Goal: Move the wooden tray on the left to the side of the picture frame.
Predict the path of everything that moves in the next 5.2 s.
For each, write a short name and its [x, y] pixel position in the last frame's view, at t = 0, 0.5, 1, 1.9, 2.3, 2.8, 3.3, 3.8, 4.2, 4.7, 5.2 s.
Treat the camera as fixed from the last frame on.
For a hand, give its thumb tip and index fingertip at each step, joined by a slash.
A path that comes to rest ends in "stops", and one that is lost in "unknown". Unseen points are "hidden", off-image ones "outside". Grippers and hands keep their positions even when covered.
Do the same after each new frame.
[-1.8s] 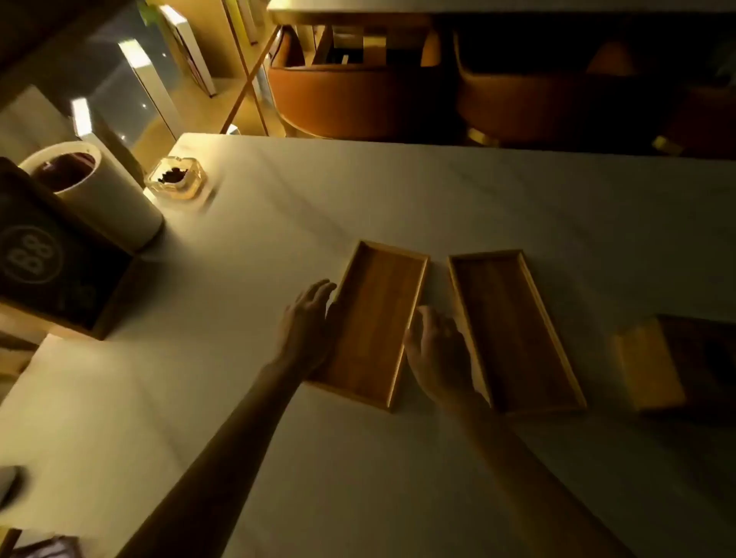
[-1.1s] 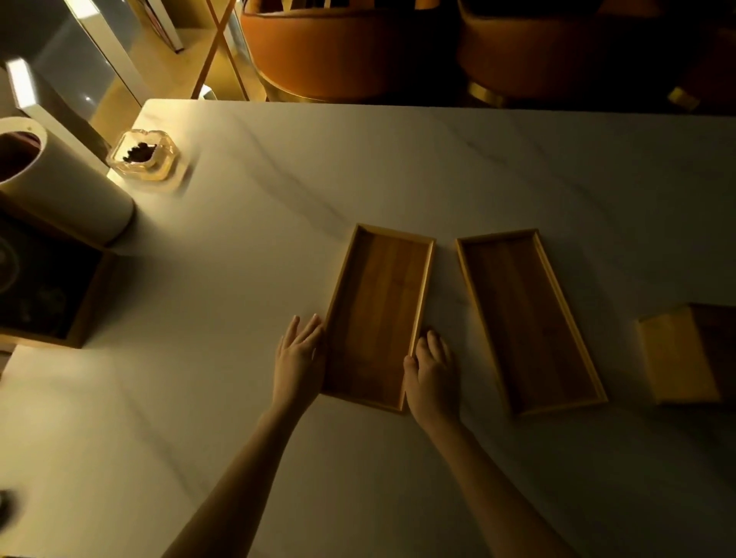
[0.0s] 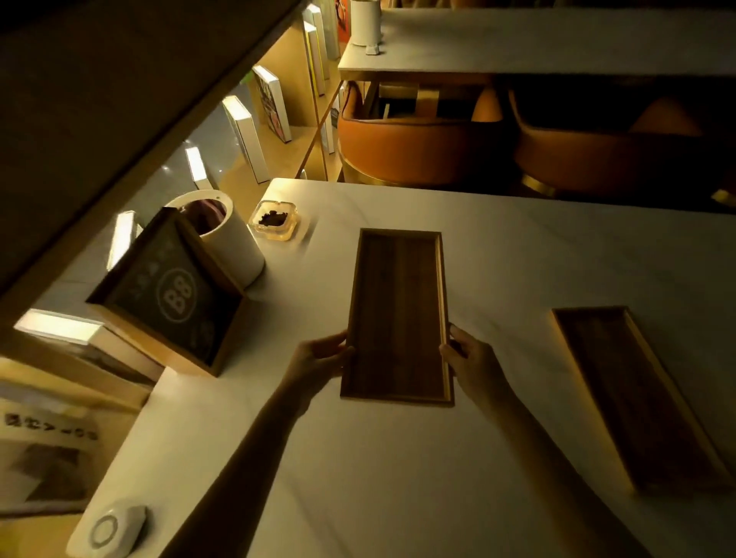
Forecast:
rectangular wooden tray: [398, 315] [311, 305] [291, 306] [289, 317] [290, 317] [286, 316] [286, 316] [285, 315] [286, 315] [280, 314] [280, 314]
left hand: [351, 350]/[351, 332] [263, 336]/[270, 324] [243, 332]/[241, 327] [240, 341]/[252, 341] [264, 345]/[245, 330] [269, 375]/[250, 342] [270, 368]/[247, 340] [267, 366]/[246, 337] [268, 367]/[247, 339] [282, 357]/[280, 355] [447, 342]/[439, 365]
right hand: [442, 343]/[444, 328] [344, 328]/[357, 312] [318, 328]/[331, 313] [314, 330]/[317, 334] [315, 331]/[318, 338] [310, 336]/[313, 344] [307, 335]/[311, 341] [304, 334]/[308, 340] [303, 335]/[308, 341] [317, 341]/[325, 344] [530, 341]/[528, 339]

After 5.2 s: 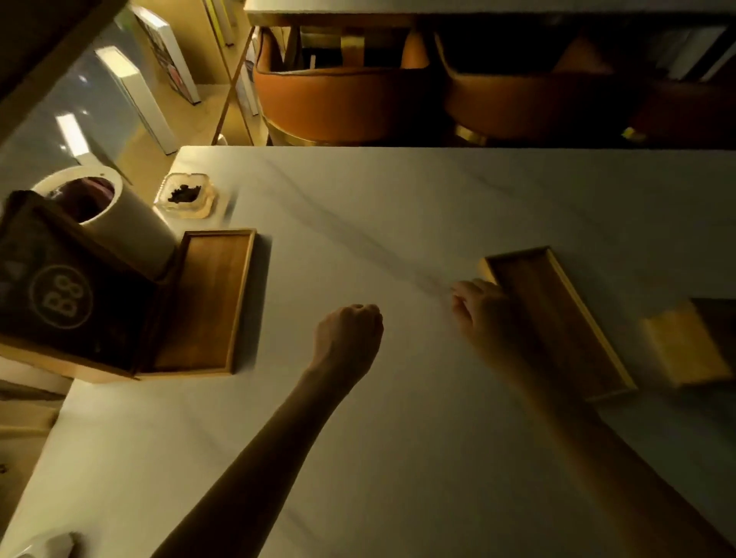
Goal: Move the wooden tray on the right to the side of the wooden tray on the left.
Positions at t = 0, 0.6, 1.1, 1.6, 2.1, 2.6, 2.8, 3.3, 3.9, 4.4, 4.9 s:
rectangular wooden tray: [560, 324] [560, 324] [532, 328] [529, 310] [441, 269] [323, 268] [298, 280] [298, 292] [292, 294] stops
left hand: [375, 305]/[369, 329] [543, 355]/[507, 320] [549, 367]/[518, 331] [530, 348]/[505, 309] [422, 315]/[405, 276] [281, 316]/[273, 282] [254, 320]/[248, 292] [258, 331]/[250, 305] [247, 326]/[252, 326] [244, 325]/[248, 332] [257, 348]/[249, 319]
right hand: [453, 292]/[453, 291] [605, 340]/[617, 322] [611, 350]/[606, 334] [609, 326]/[601, 316] [506, 286]/[502, 277] [371, 282]/[374, 273] [344, 288]/[348, 281] [341, 305]/[344, 297] [331, 311]/[337, 301] [329, 317]/[337, 305] [326, 319]/[335, 305]

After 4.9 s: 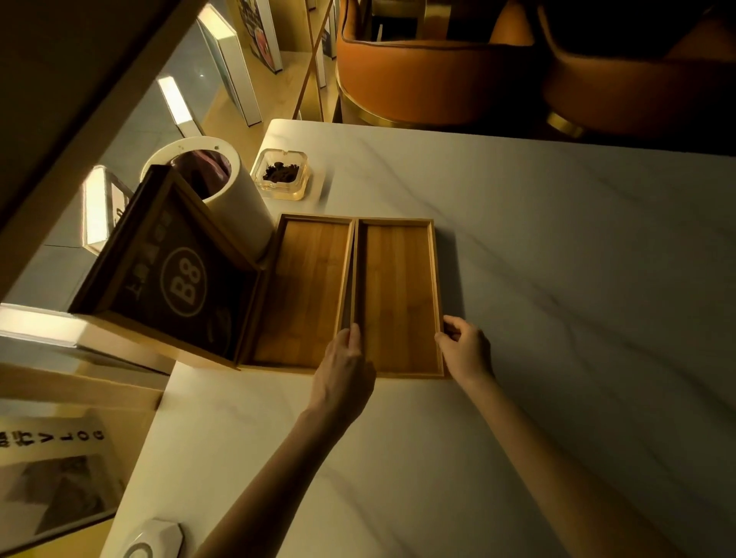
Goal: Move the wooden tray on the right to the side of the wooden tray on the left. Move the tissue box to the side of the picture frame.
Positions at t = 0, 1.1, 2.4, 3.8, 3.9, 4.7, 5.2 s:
left hand: [369, 354]/[359, 320] [330, 384]/[329, 352] [329, 404]/[341, 361] outside outside outside outside
right hand: [440, 330]/[447, 315] [434, 351]/[441, 325] [435, 351]/[440, 325] outside outside outside outside

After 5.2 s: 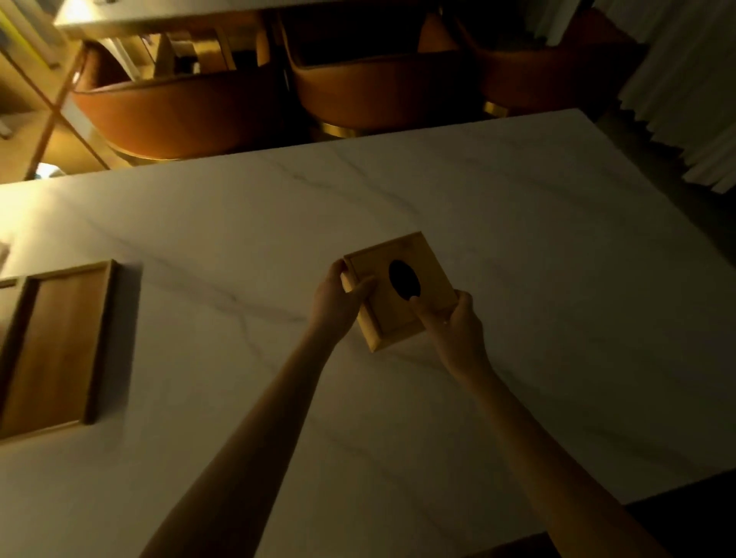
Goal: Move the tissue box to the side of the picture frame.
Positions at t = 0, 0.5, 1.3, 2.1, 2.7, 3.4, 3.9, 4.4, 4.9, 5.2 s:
wooden tissue box: [400, 289] [195, 318] outside outside outside outside outside outside outside outside
left hand: [374, 275]/[350, 258] [194, 293]/[187, 274] outside outside outside outside outside outside outside outside
right hand: [415, 297]/[444, 286] [245, 312]/[292, 289] outside outside outside outside outside outside outside outside

